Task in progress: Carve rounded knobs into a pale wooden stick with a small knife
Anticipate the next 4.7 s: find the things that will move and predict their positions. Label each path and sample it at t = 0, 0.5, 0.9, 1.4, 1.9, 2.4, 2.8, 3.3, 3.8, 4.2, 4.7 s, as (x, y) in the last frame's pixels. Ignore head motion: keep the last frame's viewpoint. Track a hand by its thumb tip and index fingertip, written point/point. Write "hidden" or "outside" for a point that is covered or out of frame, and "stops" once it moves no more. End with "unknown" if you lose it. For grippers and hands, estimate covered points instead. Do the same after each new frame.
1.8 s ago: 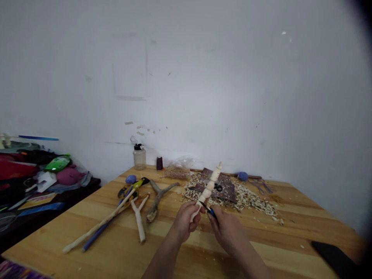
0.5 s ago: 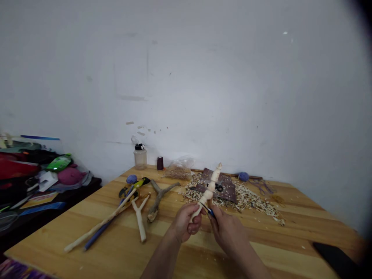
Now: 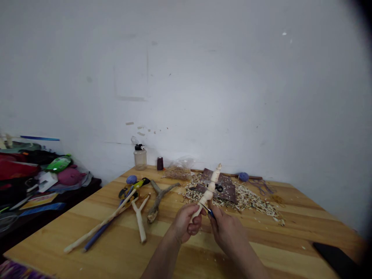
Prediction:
right hand: (212, 216)/(208, 205) (211, 215)/(210, 217) (210, 215)/(209, 217) (213, 214)/(209, 205) (214, 215)/(211, 206) (217, 216)/(211, 209) (208, 213)/(206, 209) (214, 215)/(209, 205) stops

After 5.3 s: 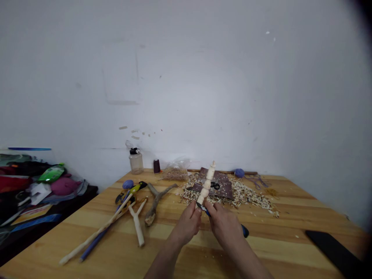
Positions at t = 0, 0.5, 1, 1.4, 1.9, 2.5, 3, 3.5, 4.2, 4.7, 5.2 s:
pale forked wooden stick with carved knobs: (205, 191) (204, 190) (205, 190) (206, 190) (205, 192) (204, 190) (212, 194) (213, 194) (207, 190) (208, 191) (206, 188)
blue and black utility knife: (208, 214) (215, 208) (211, 212) (212, 213) (209, 212) (210, 212) (218, 213) (219, 213) (213, 211) stops
left hand: (203, 207)/(201, 211) (198, 205)/(199, 211) (197, 206)/(199, 213) (197, 206)/(199, 213) (199, 205)/(199, 214) (200, 205)/(201, 212) (204, 210)/(203, 219) (204, 208)/(204, 212) (198, 203)/(198, 205) stops
right hand: (215, 214)/(205, 204) (209, 209)/(208, 211) (207, 213)/(205, 214) (208, 214)/(205, 212) (208, 212)/(208, 211) (207, 212)/(207, 214) (206, 208)/(210, 216) (207, 210)/(211, 218) (210, 212)/(207, 205) (209, 210)/(209, 210) (207, 209)/(206, 211)

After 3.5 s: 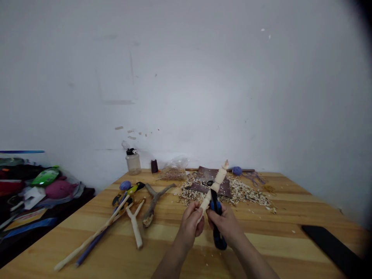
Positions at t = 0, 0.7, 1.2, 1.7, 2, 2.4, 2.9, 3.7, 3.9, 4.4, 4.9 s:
pale forked wooden stick with carved knobs: (211, 193) (205, 189) (206, 190) (204, 187) (203, 185) (203, 186) (203, 186) (202, 186) stops
blue and black utility knife: (217, 212) (211, 210) (209, 209) (211, 209) (208, 211) (209, 210) (210, 210) (208, 211) (208, 210) (214, 206) (210, 211)
left hand: (202, 207)/(202, 211) (196, 202)/(196, 204) (198, 202)/(198, 203) (198, 203)/(199, 205) (197, 203)/(198, 205) (197, 203)/(198, 205) (196, 202)/(196, 204) (197, 202)/(195, 206) (199, 202)/(197, 205) (196, 202)/(196, 207) (194, 203)/(193, 206)
right hand: (205, 209)/(209, 217) (208, 211)/(205, 204) (207, 209)/(207, 209) (206, 208)/(204, 210) (209, 212)/(205, 204) (211, 211)/(206, 202) (211, 211)/(206, 202) (213, 212)/(204, 199) (214, 211)/(204, 198) (208, 205)/(206, 205) (208, 211)/(204, 207)

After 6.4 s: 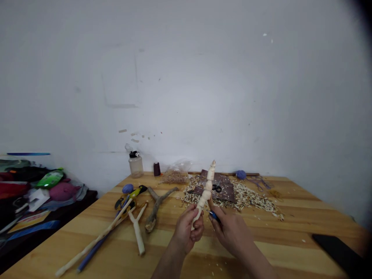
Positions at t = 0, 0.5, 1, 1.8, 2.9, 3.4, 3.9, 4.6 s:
pale forked wooden stick with carved knobs: (207, 194) (209, 195) (209, 193) (201, 191) (258, 195) (273, 188) (263, 197) (267, 198)
blue and black utility knife: (214, 217) (212, 217) (218, 216) (236, 211) (274, 210) (288, 202) (275, 211) (280, 212)
left hand: (199, 209)/(199, 213) (203, 211)/(203, 219) (206, 212)/(206, 215) (203, 211)/(200, 210) (235, 255)/(232, 238) (228, 215)/(231, 203) outside/(217, 277) outside/(156, 248)
right hand: (214, 217)/(208, 201) (210, 217)/(209, 214) (209, 212)/(210, 220) (230, 197)/(232, 194) (274, 189)/(279, 193) (292, 183)/(296, 186) (278, 189)/(281, 193) (282, 192)/(288, 194)

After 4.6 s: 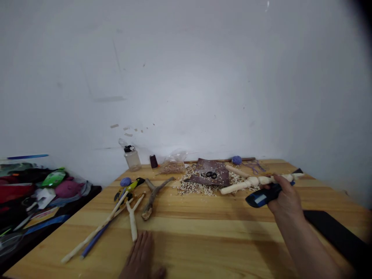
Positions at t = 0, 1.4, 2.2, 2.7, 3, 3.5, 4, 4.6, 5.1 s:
pale forked wooden stick with carved knobs: (257, 181) (233, 172) (197, 171) (193, 173) (198, 174) (200, 177) stops
blue and black utility knife: (269, 194) (242, 183) (223, 195) (221, 192) (215, 196) (212, 199) stops
left hand: (158, 263)/(154, 233) (183, 177)/(185, 175) (191, 189)/(199, 187) (192, 190)/(194, 188) (196, 194)/(198, 195) stops
right hand: (272, 174)/(277, 176) (247, 165)/(248, 167) (219, 184)/(220, 185) (212, 191)/(211, 190) (215, 198)/(208, 191) (214, 200)/(208, 194) (216, 199)/(209, 192) (216, 200)/(209, 192) (215, 199)/(211, 195)

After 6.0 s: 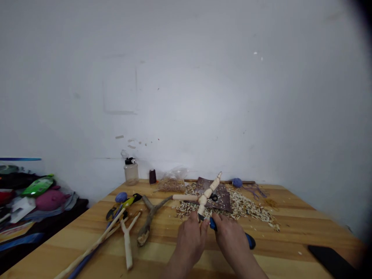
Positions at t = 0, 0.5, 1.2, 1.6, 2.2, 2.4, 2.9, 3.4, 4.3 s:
blue and black utility knife: (213, 224) (219, 217) (213, 223) (213, 224) (210, 223) (209, 222) (220, 215) (215, 221) (222, 215)
left hand: (207, 219)/(203, 221) (197, 214)/(203, 220) (198, 218)/(202, 224) (199, 218)/(203, 225) (201, 218)/(202, 224) (200, 219)/(201, 223) (199, 212)/(199, 216) (198, 216)/(201, 219) (203, 217)/(206, 217)
right hand: (219, 224)/(213, 221) (210, 219)/(211, 221) (209, 223)/(207, 225) (208, 223)/(207, 225) (209, 223)/(208, 225) (208, 223)/(208, 225) (214, 216)/(211, 210) (211, 221)/(207, 215) (214, 216)/(212, 213)

